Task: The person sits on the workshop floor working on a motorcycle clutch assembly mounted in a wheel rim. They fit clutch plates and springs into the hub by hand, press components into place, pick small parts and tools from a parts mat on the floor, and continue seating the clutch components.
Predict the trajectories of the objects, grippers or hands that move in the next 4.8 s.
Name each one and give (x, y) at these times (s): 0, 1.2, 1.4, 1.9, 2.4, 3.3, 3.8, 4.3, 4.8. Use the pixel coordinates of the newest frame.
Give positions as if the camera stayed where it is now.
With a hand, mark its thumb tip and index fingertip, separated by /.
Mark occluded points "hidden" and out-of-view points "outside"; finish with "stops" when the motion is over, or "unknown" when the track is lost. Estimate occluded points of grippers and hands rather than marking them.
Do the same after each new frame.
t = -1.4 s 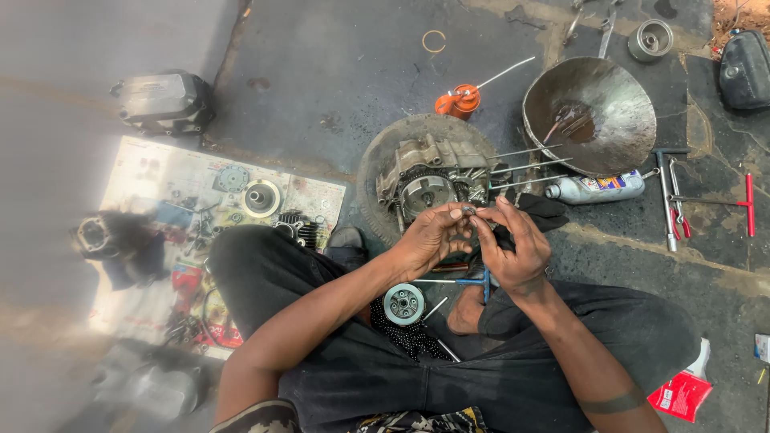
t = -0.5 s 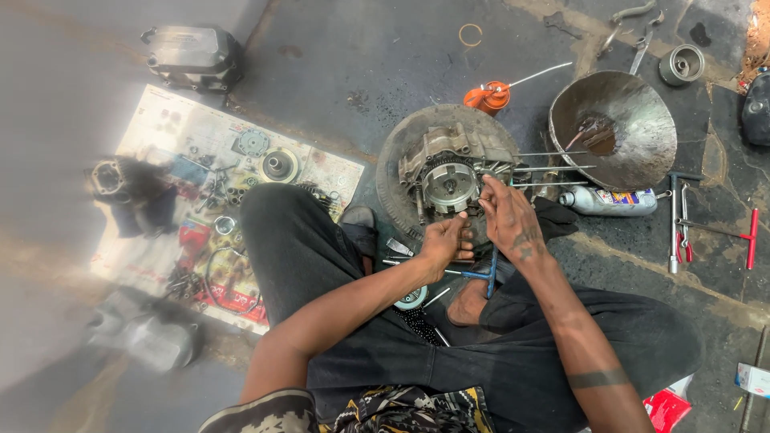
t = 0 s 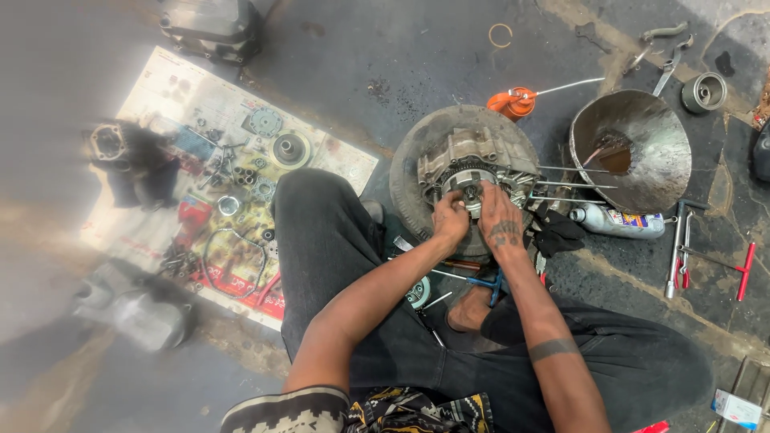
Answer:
left hand: (459, 202)/(456, 191) (472, 207)/(465, 194) (472, 204)/(466, 194) (471, 204)/(465, 194) (472, 205)/(467, 194) (473, 214)/(468, 192) (472, 216)/(466, 191) (476, 219)/(472, 201) (473, 221)/(469, 195)
right hand: (484, 197)/(484, 181) (480, 192)/(489, 185) (481, 192)/(490, 185) (479, 202)/(485, 183) (477, 204)/(478, 184) (485, 200)/(489, 182) (489, 210)/(486, 184) (487, 218)/(483, 187) (486, 219)/(477, 191)

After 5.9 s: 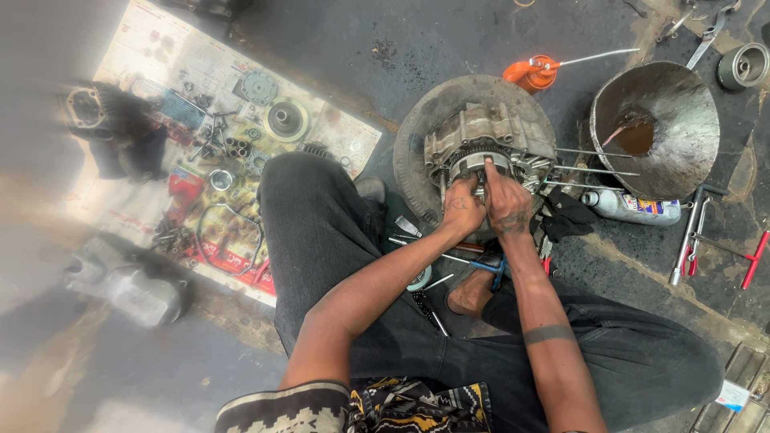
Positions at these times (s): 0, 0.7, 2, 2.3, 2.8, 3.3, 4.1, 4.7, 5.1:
black rag with pale stripes: (567, 215) (567, 215) (567, 215) (567, 215) (571, 222) (553, 229) (517, 253) (549, 234) (561, 214)
left hand: (475, 201)/(473, 176) (477, 200)/(473, 178) (476, 193)/(472, 177) (468, 201)/(463, 177) (492, 217)/(474, 186) (518, 247)/(508, 233) (519, 245)/(522, 232) (489, 241)/(496, 236) (540, 193)/(538, 190)
right hand: (489, 180)/(490, 157) (486, 180)/(488, 159) (475, 191)/(506, 160) (516, 199)/(538, 192) (503, 238)/(529, 224) (535, 236)/(537, 241) (519, 230)/(526, 236) (552, 211)/(584, 219) (390, 162)/(387, 159)

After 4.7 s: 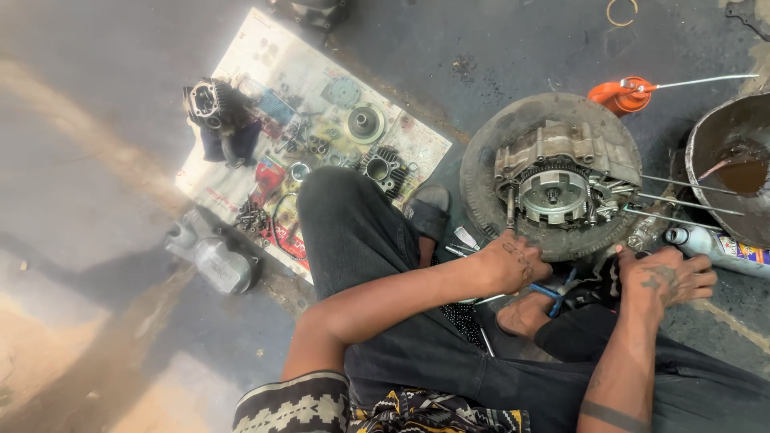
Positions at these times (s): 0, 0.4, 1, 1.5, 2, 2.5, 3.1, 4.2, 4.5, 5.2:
black rag with pale stripes: (605, 281) (623, 271) stops
silver clutch nut: (423, 148) (423, 148) (423, 148) (423, 148) (433, 150) (433, 154) (429, 153) (546, 268) (581, 275) (581, 263)
left hand: (528, 278)/(537, 275) (590, 238)/(588, 234) (571, 277)/(594, 258) (539, 266)/(573, 246) (558, 278)/(581, 249) (556, 278)/(574, 253) (549, 280)/(573, 250) (525, 220)/(525, 215) (549, 256)/(544, 254) (559, 253)/(554, 255)
right hand: (610, 258)/(649, 273) (440, 181)/(438, 178) (428, 162)/(432, 155) (430, 159)/(439, 151) (429, 161)/(437, 155) (429, 166)/(436, 159) (426, 164)/(434, 159) (527, 279)/(534, 251) (545, 270)/(557, 252) (546, 268)/(561, 248)

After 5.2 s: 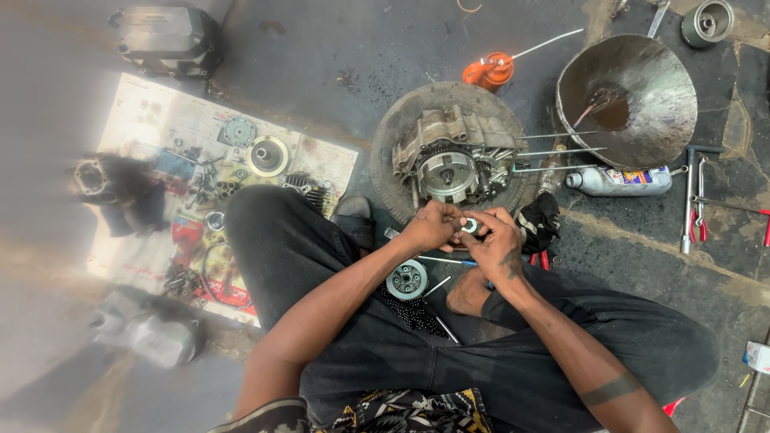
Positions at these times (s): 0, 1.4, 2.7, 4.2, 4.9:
silver clutch nut: (469, 225) (464, 224) hidden (458, 190) (440, 180)
left hand: (467, 220)/(466, 223) (472, 230)/(466, 227) (459, 227)/(459, 214) (465, 190)/(458, 189) (447, 169)/(435, 175)
right hand: (460, 236)/(466, 215) (470, 238)/(466, 216) (465, 236)/(463, 212) (466, 265)/(476, 253) (461, 256)/(471, 260)

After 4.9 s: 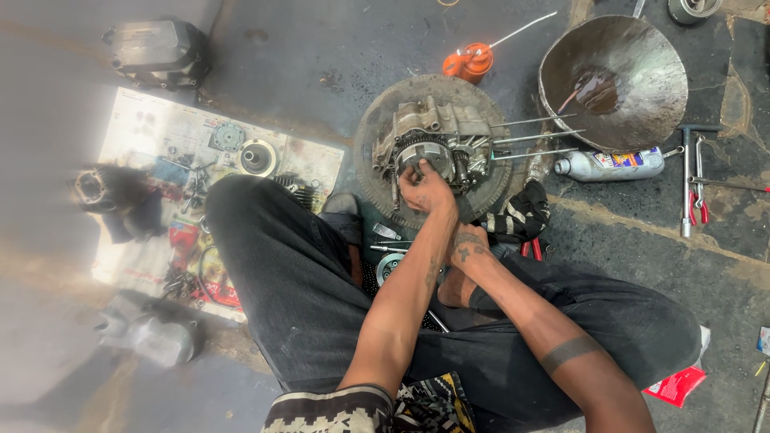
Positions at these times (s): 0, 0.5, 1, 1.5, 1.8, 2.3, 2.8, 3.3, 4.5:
left hand: (423, 160)/(413, 167) (433, 165)/(418, 167) (433, 170)/(415, 169) (427, 175)/(417, 166) (429, 175)/(423, 178) (423, 164)/(425, 177) (422, 158)/(419, 168) (421, 157)/(422, 172) (416, 164)/(418, 169)

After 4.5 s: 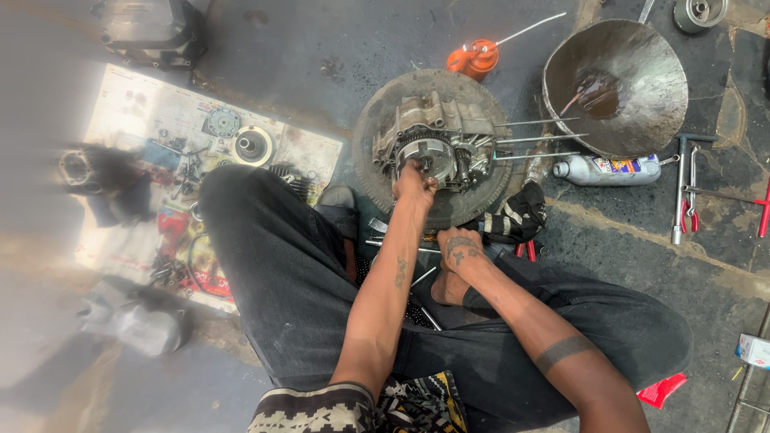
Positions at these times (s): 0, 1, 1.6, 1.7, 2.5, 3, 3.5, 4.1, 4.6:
silver clutch nut: hidden (423, 173) (421, 174) (420, 174) (422, 179) (423, 182) (445, 180) (427, 173) (432, 176)
left hand: (416, 161)/(418, 166) (436, 161)/(424, 170) (433, 161)/(421, 170) (433, 161)/(422, 170) (432, 164)/(422, 170) (432, 176)/(422, 174) (428, 179)/(419, 172) (397, 158)/(393, 149) (395, 151)/(390, 149)
right hand: (449, 256)/(449, 251) (444, 253)/(452, 254) (444, 258)/(452, 256) (444, 257)/(452, 255) (444, 252)/(451, 253) (451, 247)/(456, 250) (441, 191)/(448, 172) (417, 177)/(429, 163) (419, 172)/(434, 161)

